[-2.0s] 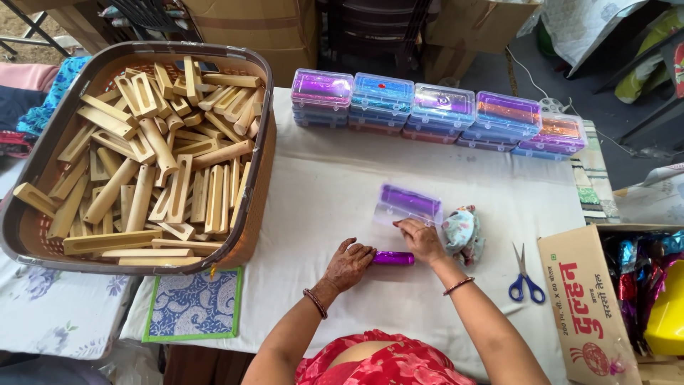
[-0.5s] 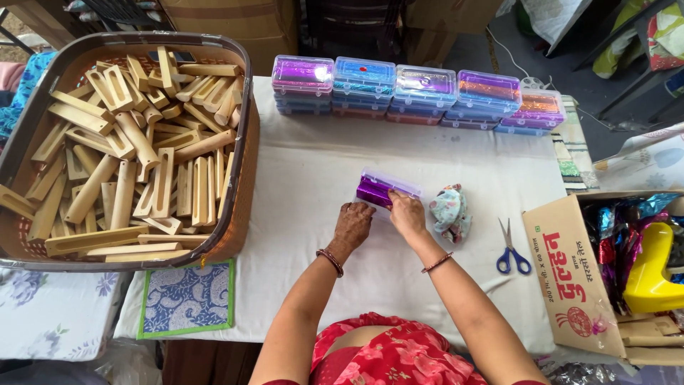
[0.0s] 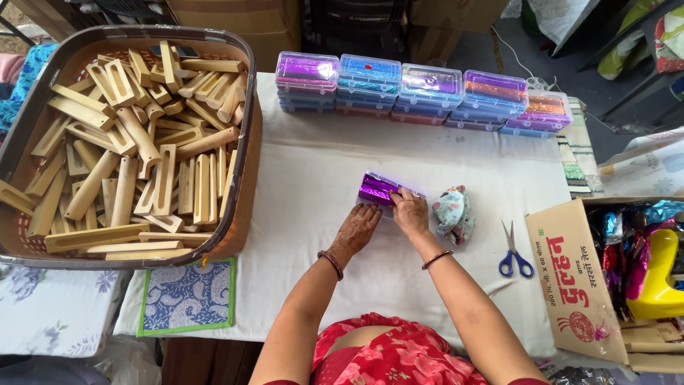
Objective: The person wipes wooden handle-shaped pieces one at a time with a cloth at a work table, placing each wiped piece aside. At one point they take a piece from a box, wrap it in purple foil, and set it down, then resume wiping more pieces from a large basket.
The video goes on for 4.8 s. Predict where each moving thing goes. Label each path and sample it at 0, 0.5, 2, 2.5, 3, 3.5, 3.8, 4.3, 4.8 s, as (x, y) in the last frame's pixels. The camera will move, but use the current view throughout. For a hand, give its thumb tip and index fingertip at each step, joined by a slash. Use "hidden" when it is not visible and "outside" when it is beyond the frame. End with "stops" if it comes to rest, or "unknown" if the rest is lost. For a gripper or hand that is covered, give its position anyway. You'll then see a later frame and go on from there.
clear plastic box with lid: (389, 192) (391, 192) (438, 160) stops
purple foil-wrapped piece: (385, 194) (385, 194) (438, 159) stops
light blue floral cloth: (453, 215) (453, 215) (426, 219) (424, 218) (425, 220) stops
left hand: (370, 222)/(377, 209) (370, 226)/(380, 210) (315, 164)/(308, 155) (211, 176)/(180, 169) (223, 176)/(212, 164) (194, 147)/(189, 129) (202, 140)/(198, 119) (211, 120)/(209, 111) (384, 223)/(387, 206)
right hand: (393, 206)/(391, 194) (397, 202)/(392, 194) (413, 234)/(418, 219) (410, 238)/(417, 218) (410, 238)/(418, 220) (411, 238)/(419, 221) (411, 240)/(419, 222) stops

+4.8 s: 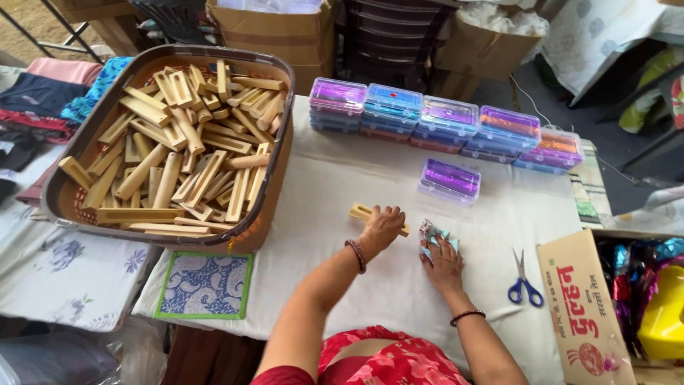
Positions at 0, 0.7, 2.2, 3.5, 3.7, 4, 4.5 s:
light blue floral cloth: (436, 240) (389, 239) (380, 234) (431, 236) (398, 223) (417, 221) (405, 268)
grooved wooden handle piece: (374, 215) (382, 213) (382, 213) (398, 232) (405, 228) (395, 238) (400, 235)
grooved wooden handle piece: (387, 226) (395, 240) (401, 242) (398, 245) (410, 240) (398, 249) (402, 247)
left hand: (392, 235)/(397, 220) (368, 254)/(369, 241) (369, 254)/(366, 240) (387, 261)/(381, 230) (383, 262)/(375, 221) (385, 261)/(378, 227) (382, 264)/(371, 221)
right hand: (422, 256)/(429, 243) (395, 256)/(384, 246) (382, 244)/(371, 236) (422, 243)/(416, 230) (391, 246)/(386, 232) (405, 246)/(411, 226) (404, 245)/(400, 250)

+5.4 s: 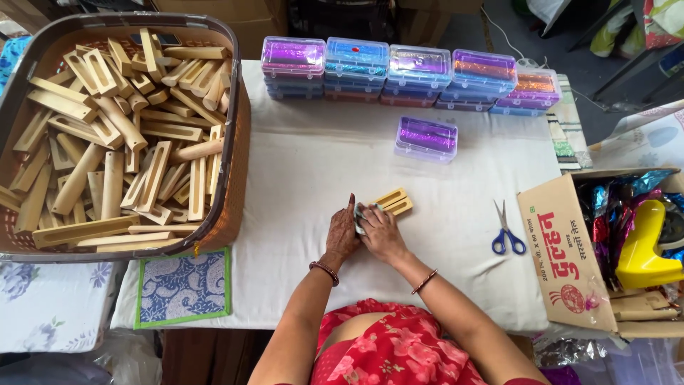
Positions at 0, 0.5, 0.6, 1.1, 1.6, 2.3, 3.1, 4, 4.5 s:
light blue floral cloth: (364, 216) (385, 206) (399, 202) (400, 212) (393, 203) (412, 209) (396, 216) (421, 193) (417, 189)
grooved wooden handle piece: (391, 211) (390, 207) (383, 211) (383, 219) (378, 219) (389, 212) (379, 217) hidden hidden
left hand: (363, 235)/(350, 194) (365, 228)/(367, 220) (367, 227)/(368, 220) (365, 213)/(375, 213) (358, 209)/(370, 216) (373, 217)/(376, 217) (367, 213)/(366, 196) (370, 207)/(375, 214) (371, 208)/(374, 214)
right hand: (364, 232)/(360, 214) (391, 217)/(377, 205) (402, 221)/(394, 205) (398, 224)/(388, 214) (377, 231)/(376, 204) (401, 204)/(400, 189) (403, 228)/(379, 216) (413, 207)/(402, 192) (407, 201)/(399, 186)

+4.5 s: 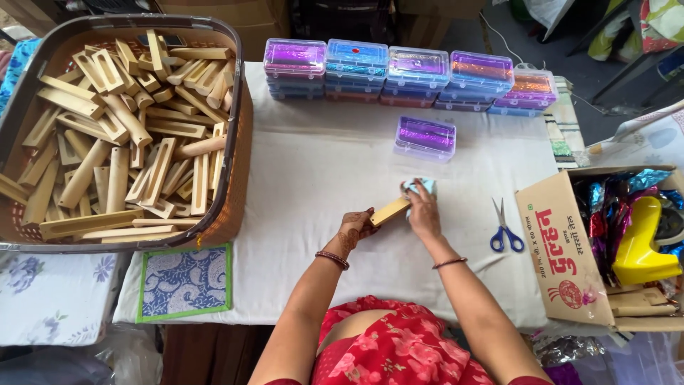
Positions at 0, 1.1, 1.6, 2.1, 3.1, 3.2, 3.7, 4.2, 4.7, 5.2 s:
light blue floral cloth: (419, 190) (426, 199) (425, 202) (414, 189) (408, 207) (403, 208) (403, 212) (424, 201) (387, 208) (374, 215)
grooved wooden handle piece: (390, 211) (389, 211) (383, 198) (380, 204) (387, 198) (386, 200) (386, 199) (381, 196) (386, 199) (392, 202)
grooved wooden handle piece: hidden hidden (385, 212) (382, 215) (392, 208) (399, 208) (385, 215) (391, 210) (399, 204) (398, 212)
left hand: (373, 209)/(375, 215) (370, 210)/(370, 202) (365, 216)/(364, 204) (368, 230)/(363, 208) (379, 226)/(382, 217) (376, 230)/(381, 221) (368, 220)/(367, 216) (368, 209)/(365, 204) (378, 234)/(364, 194) (370, 233)/(359, 198)
right hand: (409, 202)/(401, 188) (433, 209)/(420, 193) (417, 215)/(416, 198) (397, 210)/(399, 191) (408, 219)/(406, 205) (396, 225)/(392, 211) (403, 214)/(407, 203) (432, 200)/(438, 192) (383, 222)/(383, 205) (378, 220)/(378, 215)

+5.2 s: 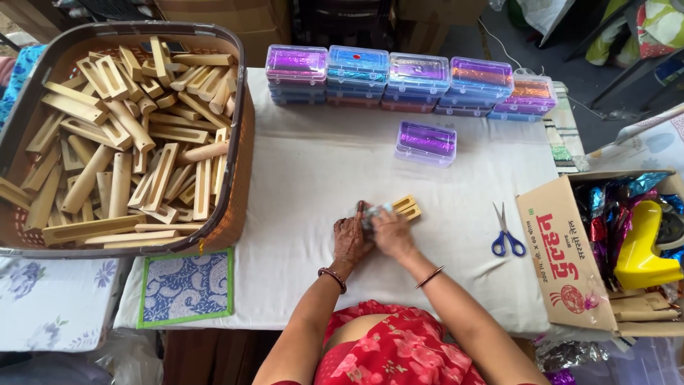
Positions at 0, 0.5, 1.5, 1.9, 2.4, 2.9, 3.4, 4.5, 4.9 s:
light blue floral cloth: (375, 219) (366, 215) (378, 210) (385, 212) (409, 202) (407, 203) (402, 207) (422, 207) (388, 216)
grooved wooden handle piece: (392, 206) (378, 198) (380, 198) (375, 201) (369, 204) (370, 207) (365, 209) (374, 204) (367, 200)
grooved wooden handle piece: (399, 216) (385, 205) (385, 208) (380, 211) (373, 215) (373, 218) (369, 219) (377, 214) (380, 216)
left hand: (371, 237)/(359, 203) (368, 231)/(341, 200) (360, 231)/(342, 196) (359, 234)/(339, 195) (361, 231)/(342, 196) (361, 233)/(344, 196) (359, 232)/(342, 200) (357, 224)/(365, 212) (374, 224)/(375, 215)
right hand: (379, 224)/(378, 220) (376, 237)/(368, 225) (362, 220)/(366, 208) (374, 205)/(374, 191) (392, 196)/(387, 183) (387, 206)/(381, 194) (379, 208)/(376, 198) (422, 218)/(416, 204) (384, 235)/(382, 219)

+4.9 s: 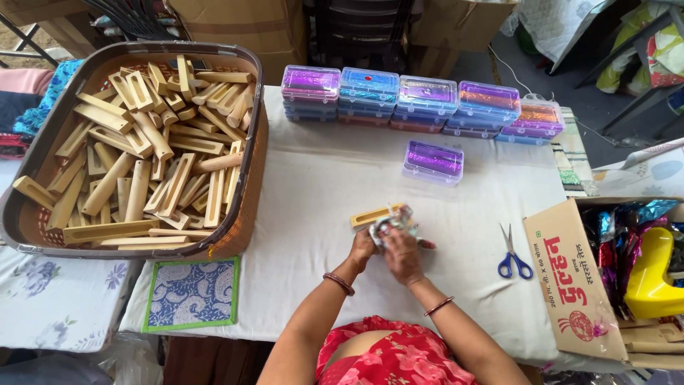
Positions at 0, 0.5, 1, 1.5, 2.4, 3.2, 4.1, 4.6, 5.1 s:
light blue floral cloth: (395, 228) (386, 228) (393, 236) (400, 214) (390, 228) (405, 219) (406, 228) (395, 226) (405, 223)
grooved wooden handle piece: (387, 228) (391, 230) (378, 235) (378, 235) (375, 238) (381, 234) (383, 236) (379, 230) (384, 226)
left hand: (381, 236)/(382, 227) (358, 216)/(374, 225) (367, 223)/(376, 229) (364, 222)/(375, 231) (360, 221)/(372, 229) (364, 221)/(376, 233) (381, 250)/(378, 232) (368, 229)/(374, 232) (371, 228)/(366, 221)
right hand: (390, 246)/(388, 230) (381, 247)/(376, 233) (407, 214)/(405, 214) (390, 236)/(384, 214) (383, 249)/(379, 236) (396, 222)/(399, 213) (402, 231)/(400, 215) (394, 228)/(391, 217) (401, 231)/(401, 219)

